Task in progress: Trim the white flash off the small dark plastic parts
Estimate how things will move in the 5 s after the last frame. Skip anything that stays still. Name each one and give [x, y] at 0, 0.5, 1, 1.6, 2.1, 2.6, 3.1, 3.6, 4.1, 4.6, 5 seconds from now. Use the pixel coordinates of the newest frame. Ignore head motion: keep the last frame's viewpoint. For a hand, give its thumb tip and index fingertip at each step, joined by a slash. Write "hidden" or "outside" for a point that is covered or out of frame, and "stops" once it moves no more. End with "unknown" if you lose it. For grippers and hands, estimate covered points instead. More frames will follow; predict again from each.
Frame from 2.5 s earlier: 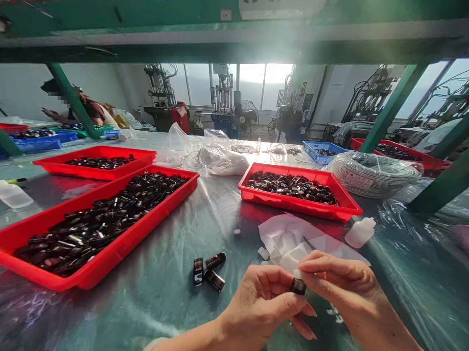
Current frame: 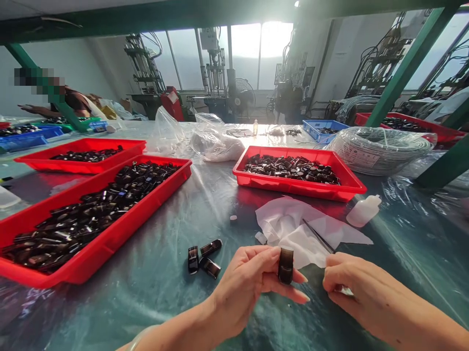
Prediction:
small dark plastic part: [286, 266] [295, 274] [310, 289] [306, 285] [300, 277] [298, 274] [292, 277] [290, 274] [288, 272] [269, 236] hidden
small white plastic cap: hidden hidden [315, 280] [311, 276] [303, 268] [300, 263] [300, 265] [298, 261] hidden hidden hidden
left hand: [281, 249]/[299, 268] [293, 266]/[312, 276] [322, 299]/[332, 302] [324, 298]/[331, 290] [316, 288]/[326, 283] [317, 283]/[327, 295] [309, 298]/[303, 282] [310, 297]/[305, 283] [309, 290]/[299, 280] [287, 239]/[280, 245] [297, 186]/[289, 194]
right hand: [336, 287]/[345, 303] [315, 265]/[316, 274] [320, 273]/[320, 268] [320, 282]/[311, 273] [310, 282]/[303, 268] [309, 283]/[300, 272] [309, 277]/[294, 260] [305, 274]/[292, 257] [303, 275]/[288, 261] [306, 263]/[292, 241] [301, 267]/[287, 243]

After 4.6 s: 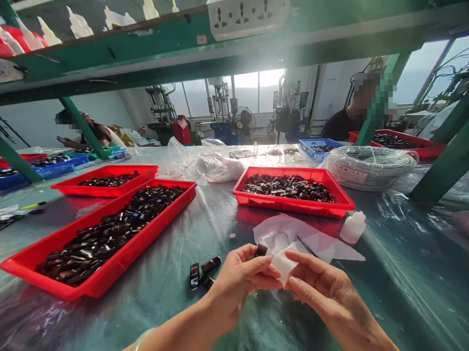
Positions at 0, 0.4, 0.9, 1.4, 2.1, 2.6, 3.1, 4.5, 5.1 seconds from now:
small dark plastic part: [211, 264] [211, 264] [211, 264] [216, 262] [277, 276] [278, 273] [281, 275] [282, 284] [290, 286]
left hand: [276, 254]/[272, 260] [285, 206]/[279, 213] [259, 221]/[257, 220] [218, 263]/[220, 268] [292, 286]/[286, 270] [284, 261]/[292, 260] [285, 264]/[280, 285] [291, 276]/[290, 282] [302, 303]/[298, 296]
right hand: [290, 276]/[283, 257] [287, 280]/[277, 259] [288, 284]/[278, 270] [284, 289]/[278, 273] [285, 286]/[275, 295] [282, 285]/[271, 288] [286, 289]/[280, 299] [338, 227]/[341, 218] [326, 252]/[304, 242]

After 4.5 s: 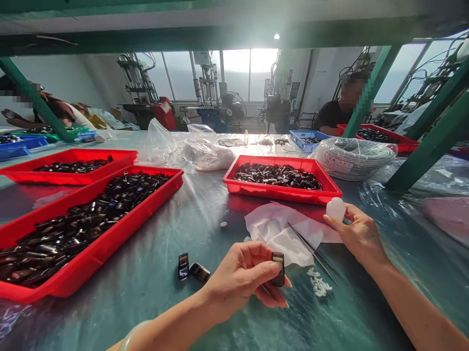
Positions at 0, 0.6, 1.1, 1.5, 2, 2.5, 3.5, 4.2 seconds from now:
small dark plastic part: [278, 269] [286, 270] [287, 273] [287, 273] [287, 275] [290, 276] [285, 272] [286, 274]
left hand: [286, 261]/[284, 267] [296, 286]/[291, 280] [294, 292]/[292, 285] [293, 289]/[293, 285] [296, 291]/[294, 288] [293, 282]/[299, 277] [296, 290]/[285, 277] [298, 291]/[285, 279]
right hand: [326, 213]/[329, 205] [319, 236]/[299, 227] [315, 239]/[295, 235] [317, 241]/[298, 239] [319, 240]/[296, 239] stops

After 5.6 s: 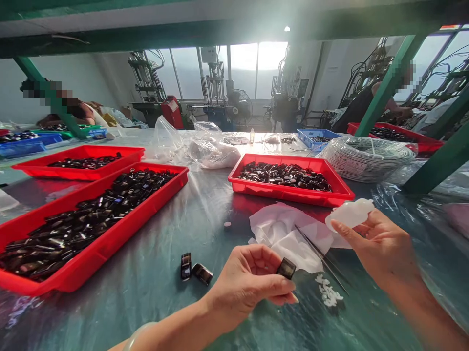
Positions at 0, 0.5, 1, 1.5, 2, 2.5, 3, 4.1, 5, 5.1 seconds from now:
small dark plastic part: [287, 269] [266, 242] [244, 223] [255, 238] [278, 262] [282, 271] [280, 273] [283, 268] [290, 286] [293, 292]
small white squeeze bottle: [349, 215] [361, 219] [358, 222] stops
small white plastic cap: hidden hidden [231, 279] [260, 264] [292, 248] [285, 260] [283, 263] hidden [296, 280] [300, 286]
left hand: [302, 284]/[285, 272] [279, 251]/[267, 247] [258, 227]/[247, 226] [271, 244]/[261, 239] [296, 271]/[282, 266] [295, 284]/[287, 275] [293, 287]/[283, 275] [297, 280]/[285, 272] [306, 303]/[296, 292] [309, 310]/[297, 293]
right hand: [332, 220]/[340, 216] [343, 221]/[352, 218] [270, 276]/[253, 274] [256, 294]/[245, 304] [298, 257]/[296, 246] [292, 270]/[291, 261] [288, 274]/[283, 268] [305, 262]/[299, 266] [310, 283]/[317, 300] [306, 281]/[313, 296]

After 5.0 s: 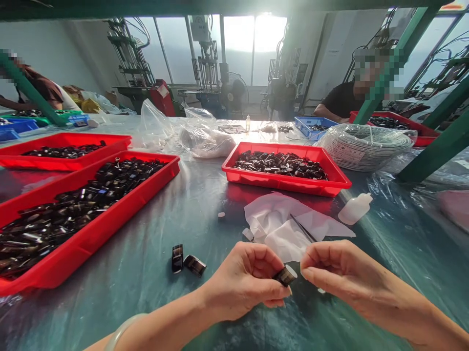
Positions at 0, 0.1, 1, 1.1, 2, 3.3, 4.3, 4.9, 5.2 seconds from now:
small dark plastic part: [284, 277] [287, 282] [280, 269] [278, 264] [283, 265] [283, 268] [282, 266] [278, 265] [278, 265]
small white plastic cap: [291, 271] [295, 277] hidden hidden hidden [286, 259] [286, 257] [284, 256] [283, 256]
left hand: [301, 293]/[290, 282] [303, 301]/[291, 283] [297, 287]/[285, 274] [294, 281]/[281, 266] [296, 283]/[287, 269] [304, 282]/[285, 271] [300, 281]/[283, 267] [296, 277]/[285, 268] [293, 278]/[283, 269]
right hand: [304, 272]/[311, 288] [300, 272]/[308, 286] [290, 267]/[295, 286] [292, 271]/[291, 285] [294, 256]/[286, 248] [294, 264]/[291, 257] [294, 262]/[293, 261] [288, 269]/[289, 256] [288, 269]/[287, 256]

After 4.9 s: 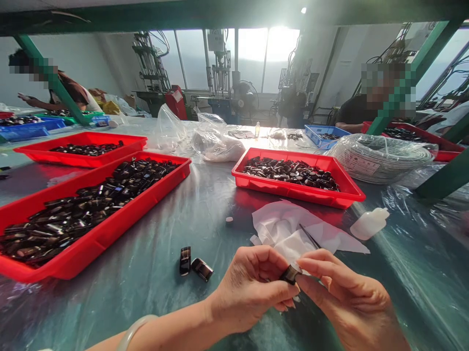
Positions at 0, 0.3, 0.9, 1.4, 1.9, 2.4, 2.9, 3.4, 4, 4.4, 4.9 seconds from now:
small dark plastic part: [289, 276] [289, 276] [287, 264] hidden hidden hidden hidden hidden hidden hidden hidden
small dark plastic part: [202, 270] [202, 270] [202, 270] [202, 270] [201, 276] [274, 254] [277, 259] [287, 265] [298, 278] [300, 281] [301, 284]
left hand: [308, 291]/[296, 280] [305, 292]/[294, 280] [299, 278]/[292, 270] [298, 150]/[287, 148] [190, 270]/[215, 266] [285, 246]/[287, 258] [289, 243]/[289, 259] [302, 275]/[300, 272] [308, 298]/[313, 299] [309, 301]/[315, 307] [307, 306]/[313, 312]
right hand: [300, 281]/[302, 268] [300, 281]/[300, 267] [296, 271]/[289, 257] [298, 263]/[287, 245] [296, 275]/[285, 257] [296, 267]/[286, 251] [328, 238]/[326, 220] [356, 211]/[364, 204] [340, 248]/[313, 229] [333, 249]/[309, 237] [334, 249]/[310, 241]

